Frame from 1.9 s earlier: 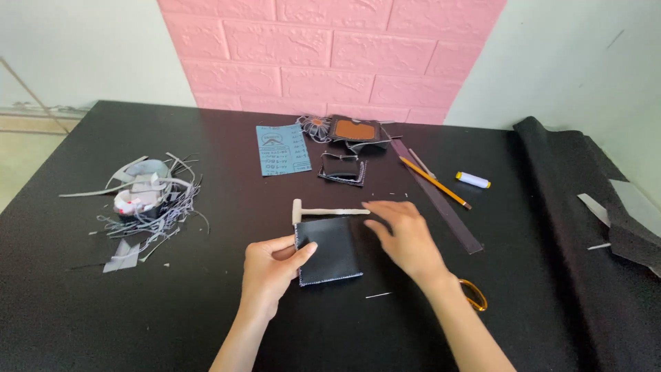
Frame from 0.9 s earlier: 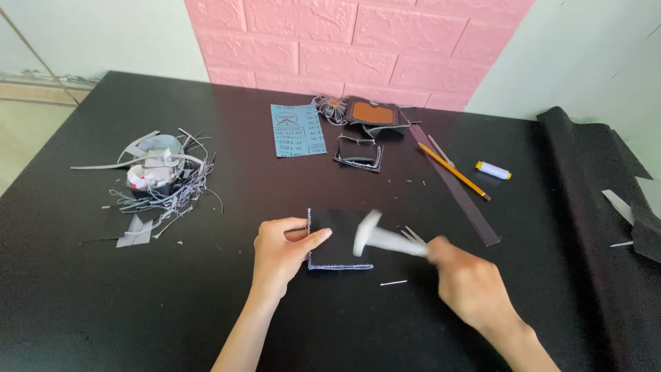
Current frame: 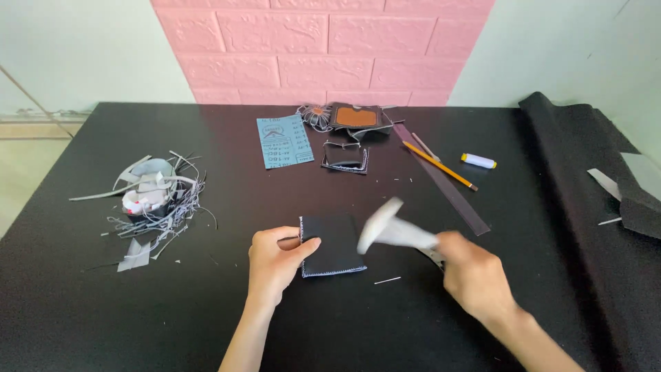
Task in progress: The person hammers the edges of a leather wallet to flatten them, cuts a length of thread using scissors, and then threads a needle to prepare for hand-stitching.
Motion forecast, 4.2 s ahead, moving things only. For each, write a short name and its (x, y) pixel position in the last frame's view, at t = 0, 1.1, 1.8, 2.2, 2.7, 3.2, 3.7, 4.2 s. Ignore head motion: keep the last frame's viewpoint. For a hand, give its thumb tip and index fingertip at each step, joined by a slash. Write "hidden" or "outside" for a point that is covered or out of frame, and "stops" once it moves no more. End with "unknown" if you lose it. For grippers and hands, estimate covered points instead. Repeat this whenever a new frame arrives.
small white hammer: (405, 235) (396, 208) (390, 218) (393, 237) (416, 243) (412, 225) (372, 223) (373, 229)
left hand: (316, 241)/(299, 256) (316, 243)/(311, 249) (317, 244)/(312, 249) (316, 245)/(311, 249) (317, 244)/(315, 244) (317, 244)/(314, 245) (316, 244)/(314, 237) (313, 249)/(313, 240)
right hand: (460, 266)/(433, 245) (425, 245)/(422, 242) (440, 256)/(430, 252) (453, 269)/(439, 266) (461, 262)/(449, 268) (451, 239)/(440, 251) (429, 228)/(411, 232) (412, 224)/(406, 236)

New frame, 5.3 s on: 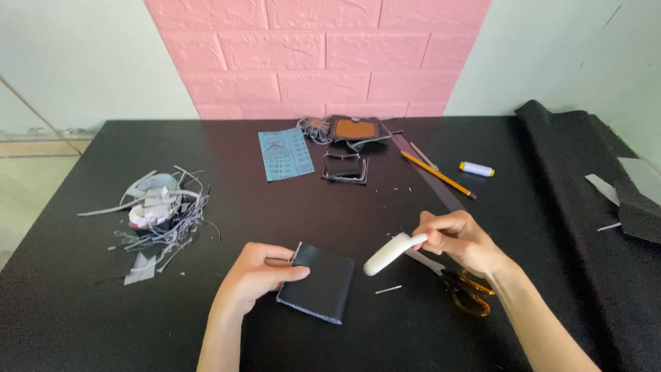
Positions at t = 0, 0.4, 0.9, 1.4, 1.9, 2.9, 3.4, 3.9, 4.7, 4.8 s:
black stitched leather wallet: (318, 282) (318, 283) (319, 284) (318, 284) (318, 283) (318, 284) (319, 283) (318, 285) (333, 288) (332, 288)
small white hammer: (396, 249) (378, 286) (395, 262) (372, 252) (379, 259) (372, 287) (372, 264) (388, 264) (388, 202) (389, 201)
left hand: (305, 273)/(308, 267) (306, 275)/(301, 264) (308, 276)/(302, 264) (306, 275)/(300, 265) (307, 273)/(307, 268) (307, 275)/(307, 273) (305, 275)/(300, 265) (308, 276)/(304, 262) (319, 275)/(322, 248) (318, 277)/(312, 249)
right hand: (429, 237)/(410, 246) (402, 258)/(400, 274) (417, 238)/(415, 252) (405, 236)/(398, 246) (408, 243)/(403, 254) (405, 263)/(403, 279) (413, 253)/(405, 262) (419, 246)/(415, 261) (416, 230)/(407, 257) (408, 232)/(398, 252)

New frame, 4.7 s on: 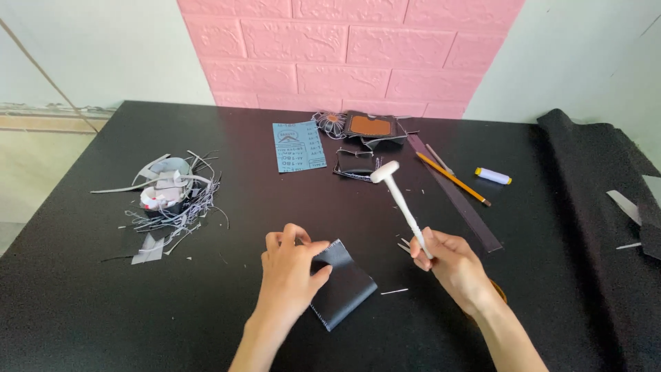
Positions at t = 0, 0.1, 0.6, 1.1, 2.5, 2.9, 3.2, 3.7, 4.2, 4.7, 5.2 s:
black stitched leather wallet: (338, 284) (337, 284) (332, 278) (333, 277) (332, 279) (333, 279) (329, 284) (320, 286) stops
small white hammer: (401, 202) (401, 201) (370, 225) (371, 217) (331, 247) (351, 232) (369, 227) (383, 261) (383, 292) (374, 317) (434, 215)
left hand: (325, 270)/(329, 242) (324, 272)/(320, 243) (395, 328)/(352, 273) (387, 321)/(355, 273) (385, 321)/(354, 274) (380, 317)/(353, 274) (334, 298)/(347, 278) (296, 320)/(325, 311) (281, 311)/(315, 307) (273, 307)/(314, 313) (301, 321)/(308, 314)
right hand: (427, 232)/(416, 259) (419, 233)/(407, 253) (417, 259)/(412, 247) (405, 252)/(406, 258) (385, 267)/(377, 263) (387, 256)/(394, 270) (399, 257)/(401, 278) (418, 293)/(421, 301) (421, 314)/(420, 320) (415, 322)/(425, 331) (460, 234)/(463, 242)

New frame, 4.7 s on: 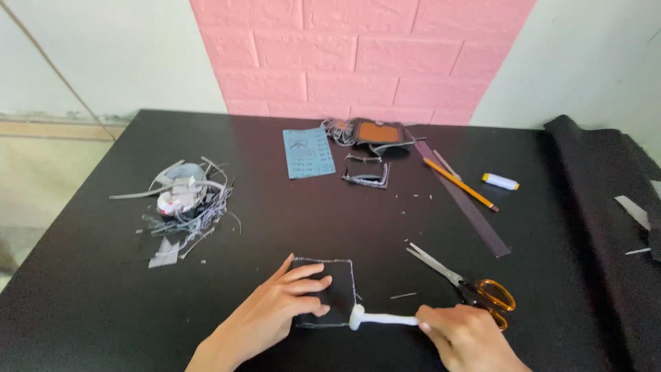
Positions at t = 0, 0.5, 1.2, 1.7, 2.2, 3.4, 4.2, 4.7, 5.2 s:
black stitched leather wallet: (324, 293) (327, 292) (326, 291) (309, 260) (237, 264) (200, 276) (321, 258) (363, 256) (397, 250)
small white hammer: (384, 319) (446, 223) (445, 232) stops
orange-handled scissors: (462, 283) (462, 283) (471, 285) (450, 253) (291, 298) (250, 295) (386, 246) (336, 241) (386, 233)
left hand: (284, 309)/(325, 315) (313, 323)/(319, 316) (323, 290)/(293, 253) (306, 260)/(299, 245) (236, 266)/(220, 256) (198, 276)/(183, 258) (318, 264)/(305, 263) (358, 261)/(348, 259) (372, 247)/(373, 221)
right hand: (423, 325)/(434, 335) (468, 239)/(471, 247) (486, 314)/(489, 298) (445, 289)/(438, 275) (295, 324)/(336, 327) (262, 315)/(290, 334) (404, 260)/(400, 236) (394, 251)/(378, 234) (423, 236)/(423, 227)

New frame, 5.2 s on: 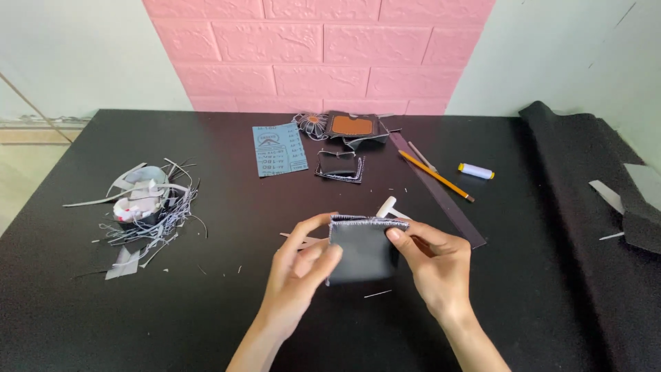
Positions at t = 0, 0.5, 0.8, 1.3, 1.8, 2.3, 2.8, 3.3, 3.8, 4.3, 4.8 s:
black stitched leather wallet: (365, 249) (357, 255) (366, 257) (363, 251) (364, 248) (369, 253) (360, 243) (329, 327) (350, 334) (368, 341) (362, 338)
sewing needle: (377, 295) (377, 295) (377, 295) (377, 295) (377, 295) (377, 295) (377, 295) (372, 294) (367, 293) (381, 278) (397, 260)
left hand: (337, 248)/(339, 220) (319, 248)/(325, 233) (332, 257)/(340, 243) (348, 265)/(360, 238) (338, 271)/(339, 225) (362, 294)/(340, 222) (310, 241)/(311, 252) (261, 307)/(280, 289) unknown
right hand: (392, 233)/(392, 223) (381, 245)/(380, 231) (389, 238)/(390, 222) (376, 246)/(378, 212) (393, 232)/(386, 201) (391, 239)/(385, 201) (418, 226)/(420, 201) (398, 278)/(390, 257) (394, 301)/(376, 296) (404, 279)/(388, 270) (416, 265)/(418, 240)

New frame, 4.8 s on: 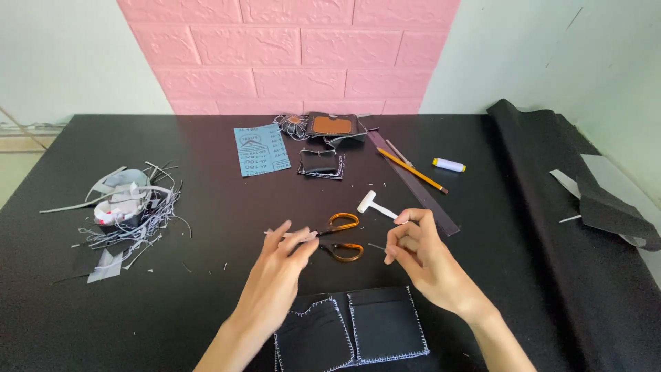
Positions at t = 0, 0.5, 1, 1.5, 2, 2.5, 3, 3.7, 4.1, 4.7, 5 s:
orange-handled scissors: (318, 238) (307, 221) (293, 207) stops
sewing needle: (377, 247) (362, 241) stops
white thread spool with yellow ends: (449, 164) (449, 164) (449, 164) (449, 164) (346, 232) (345, 244) (346, 240) (351, 236) (358, 247) (421, 236) (424, 250)
left hand: (292, 267)/(314, 245) (277, 231)/(301, 220) (281, 222)/(294, 203) (311, 309)/(315, 290) (342, 240)/(334, 211) (339, 253)/(336, 235) (334, 245)/(332, 230) (306, 237)/(311, 239) (315, 236)/(322, 244) (334, 250)/(341, 257) (338, 252)/(342, 255)
right hand: (396, 252)/(397, 228) (375, 246)/(366, 237) (369, 252)/(366, 244) (456, 174)/(458, 152) (356, 240)/(356, 215) (351, 253)/(353, 229) (354, 253)/(355, 233) (366, 235)/(358, 229) (362, 241)/(354, 236) (411, 234)/(431, 238) (418, 242)/(425, 239)

